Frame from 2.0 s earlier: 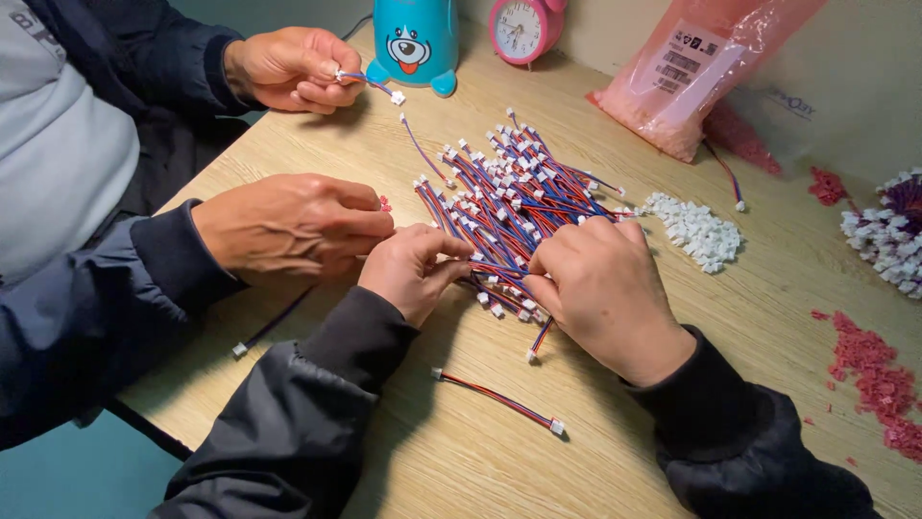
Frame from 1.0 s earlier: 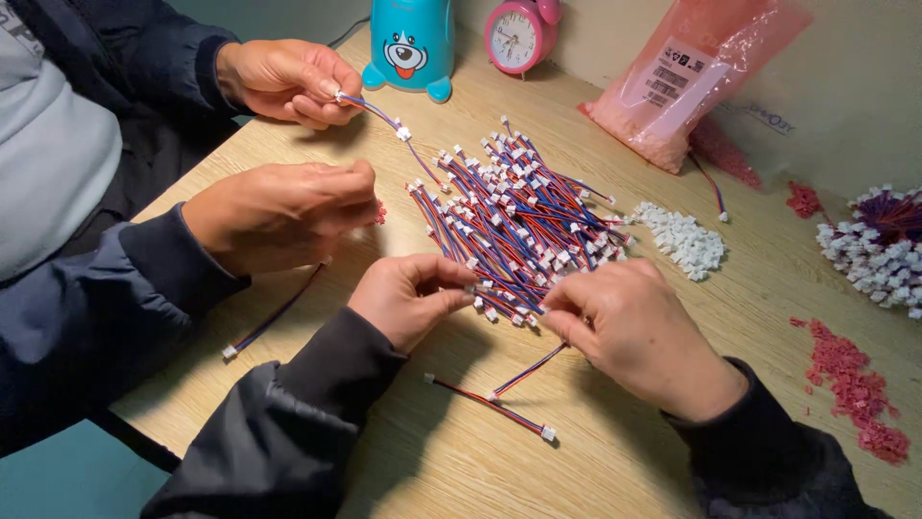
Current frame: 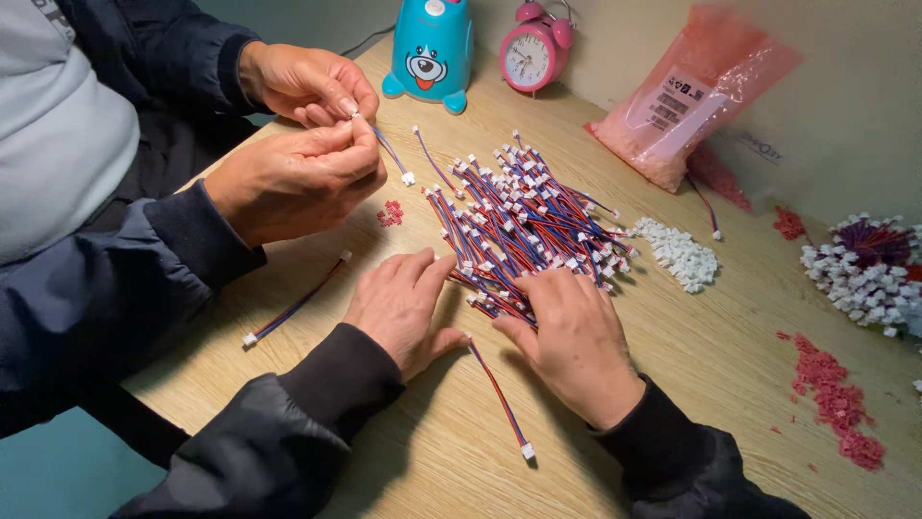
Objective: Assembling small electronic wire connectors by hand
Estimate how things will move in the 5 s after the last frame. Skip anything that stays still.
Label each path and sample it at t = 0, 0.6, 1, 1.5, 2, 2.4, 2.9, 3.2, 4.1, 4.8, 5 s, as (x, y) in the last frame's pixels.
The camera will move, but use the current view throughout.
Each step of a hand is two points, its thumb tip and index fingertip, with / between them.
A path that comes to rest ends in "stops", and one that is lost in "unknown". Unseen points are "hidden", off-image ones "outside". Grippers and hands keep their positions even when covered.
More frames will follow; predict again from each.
bundle of red and blue connector wires: hidden hidden (566, 289) (592, 302) (582, 345) (630, 344) (577, 347) (593, 332) (599, 354) (572, 365) (567, 367)
left hand: (469, 343)/(455, 259) (447, 299)/(463, 263) (446, 297)/(456, 266) (462, 319)/(471, 287) (540, 313)/(546, 325) (546, 327)/(548, 345) (556, 366)/(551, 368) (401, 212)/(448, 177) (481, 268)/(499, 253) (488, 269)/(500, 258) (513, 290)/(520, 285)
right hand: (496, 321)/(517, 284) (494, 329)/(515, 309) (536, 303)/(560, 299) (579, 290)/(581, 294) (562, 352)/(551, 344) (605, 321)/(604, 347) (545, 325)/(543, 341) (568, 343)/(576, 360) (567, 316)/(569, 341) (537, 338)/(546, 368) (532, 338)/(541, 363)

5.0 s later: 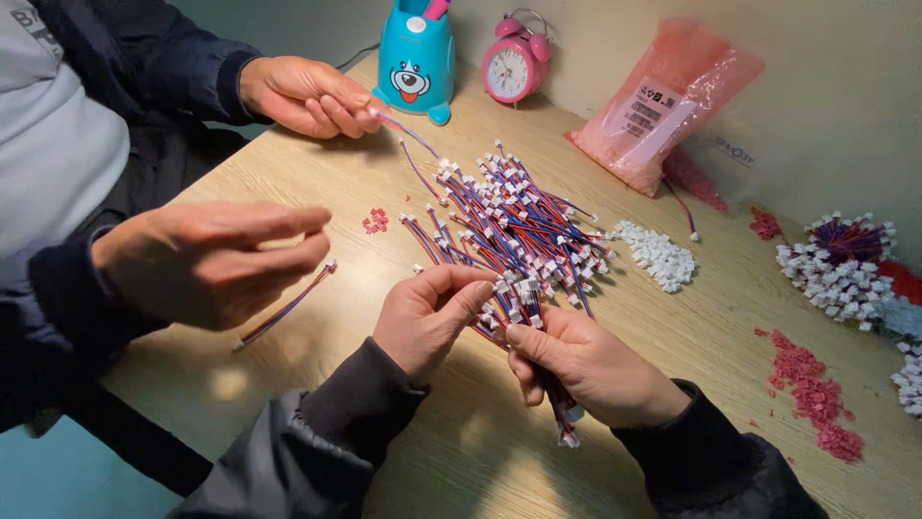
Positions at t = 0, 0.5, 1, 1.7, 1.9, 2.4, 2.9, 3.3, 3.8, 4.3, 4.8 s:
bundle of red and blue connector wires: (542, 360) (553, 367) (539, 330) (499, 406) (446, 360) (445, 357) (380, 331) (386, 330) stops
left hand: (489, 288)/(496, 283) (566, 323)/(596, 296) (539, 349)/(553, 325) (522, 366)/(540, 372) (443, 288)/(465, 297) (481, 303)/(490, 304) (371, 272)/(399, 287) (374, 273)/(404, 283) (370, 272)/(402, 282) (368, 270)/(400, 279) (397, 271)/(412, 284)
right hand: (507, 333)/(517, 358) (517, 338)/(529, 364) (539, 319)/(513, 307) (597, 313)/(533, 280) (582, 294)/(593, 299) (550, 318)/(564, 323) (505, 322)/(522, 312) (472, 294)/(492, 282) (430, 291)/(485, 262) (435, 280)/(450, 275) (441, 276)/(456, 280)

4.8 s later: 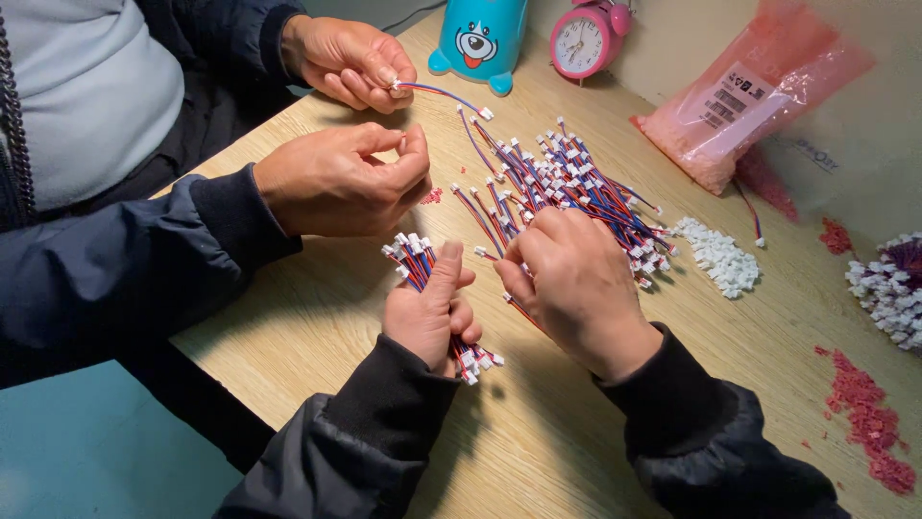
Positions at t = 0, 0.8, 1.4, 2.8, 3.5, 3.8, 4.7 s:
bundle of red and blue connector wires: (439, 306) (450, 310) (446, 311) (432, 315) (440, 310) (452, 320) (448, 320)
small bunch of connector wires: hidden hidden hidden hidden (526, 249) (535, 279) (540, 292)
left hand: (458, 248)/(468, 262) (484, 260)/(484, 270) (473, 258)/(474, 265) (433, 251)/(455, 265) (461, 249)/(469, 243) (487, 266)/(491, 259) (464, 256)/(482, 255)
right hand: (506, 258)/(522, 264) (508, 259)/(519, 256) (481, 269)/(488, 269) (487, 247)/(531, 247) (547, 274)/(561, 278) (564, 304)/(563, 294) (564, 303)/(571, 304)

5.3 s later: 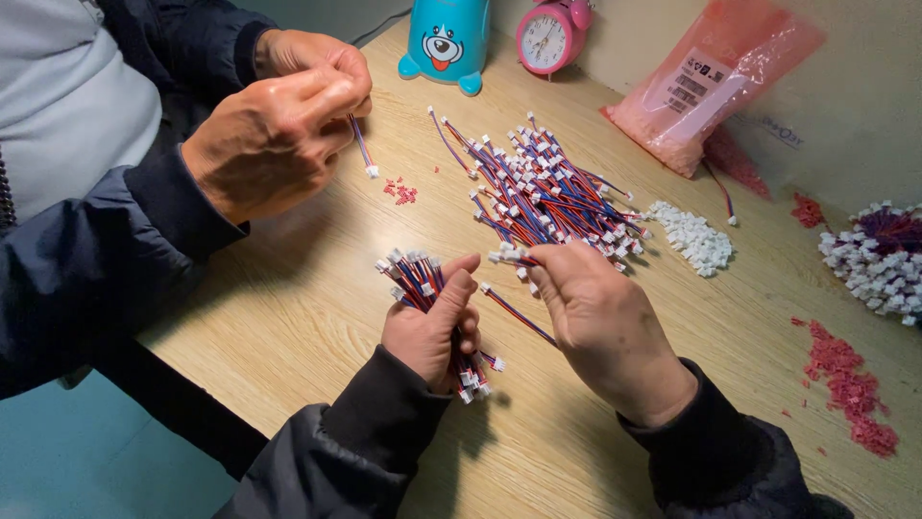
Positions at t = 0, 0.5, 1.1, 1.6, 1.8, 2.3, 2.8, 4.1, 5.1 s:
bundle of red and blue connector wires: (441, 323) (399, 286) (454, 327) (420, 313) (421, 312) (419, 310) (424, 311) (428, 307) (434, 311)
red and blue connector wire: (523, 319) (506, 300) (487, 281) (425, 273) (425, 269) (424, 265) (429, 263) hidden hidden
small bunch of connector wires: hidden hidden hidden (519, 245) (510, 243) (504, 248) (518, 243) (506, 285) (500, 265)
left hand: (474, 266)/(475, 261) (414, 242)/(428, 250) (491, 276)/(497, 282) (428, 256)/(445, 264) (431, 256)/(447, 265) (429, 254)/(447, 263) (443, 260)/(453, 264) (460, 256)/(467, 270) (468, 276)/(476, 281)
right hand: (530, 267)/(519, 262) (518, 297)/(525, 278) (499, 297)/(521, 310) (493, 265)/(528, 241) (512, 248)/(529, 253) (499, 258)/(518, 263) (520, 243)/(519, 243) (501, 294)/(497, 300) (468, 272)/(480, 284)

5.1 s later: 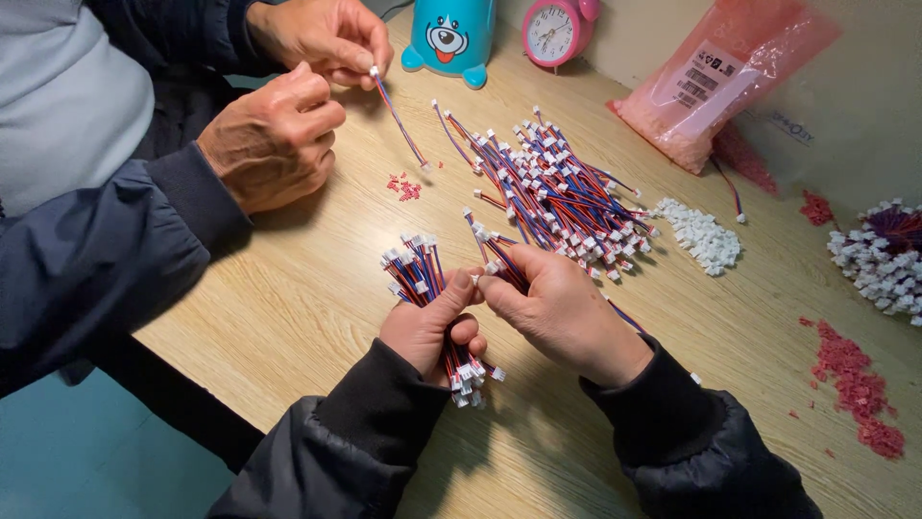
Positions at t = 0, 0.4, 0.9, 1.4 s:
small bunch of connector wires: (510, 271) (513, 272) (613, 262) (593, 274)
left hand: (476, 281)/(484, 286) (477, 276)/(477, 281) (462, 264)/(467, 261) (511, 295)/(505, 266)
right hand: (477, 279)/(489, 290) (471, 283)/(485, 295) (617, 240)/(594, 231) (580, 266)/(543, 270)

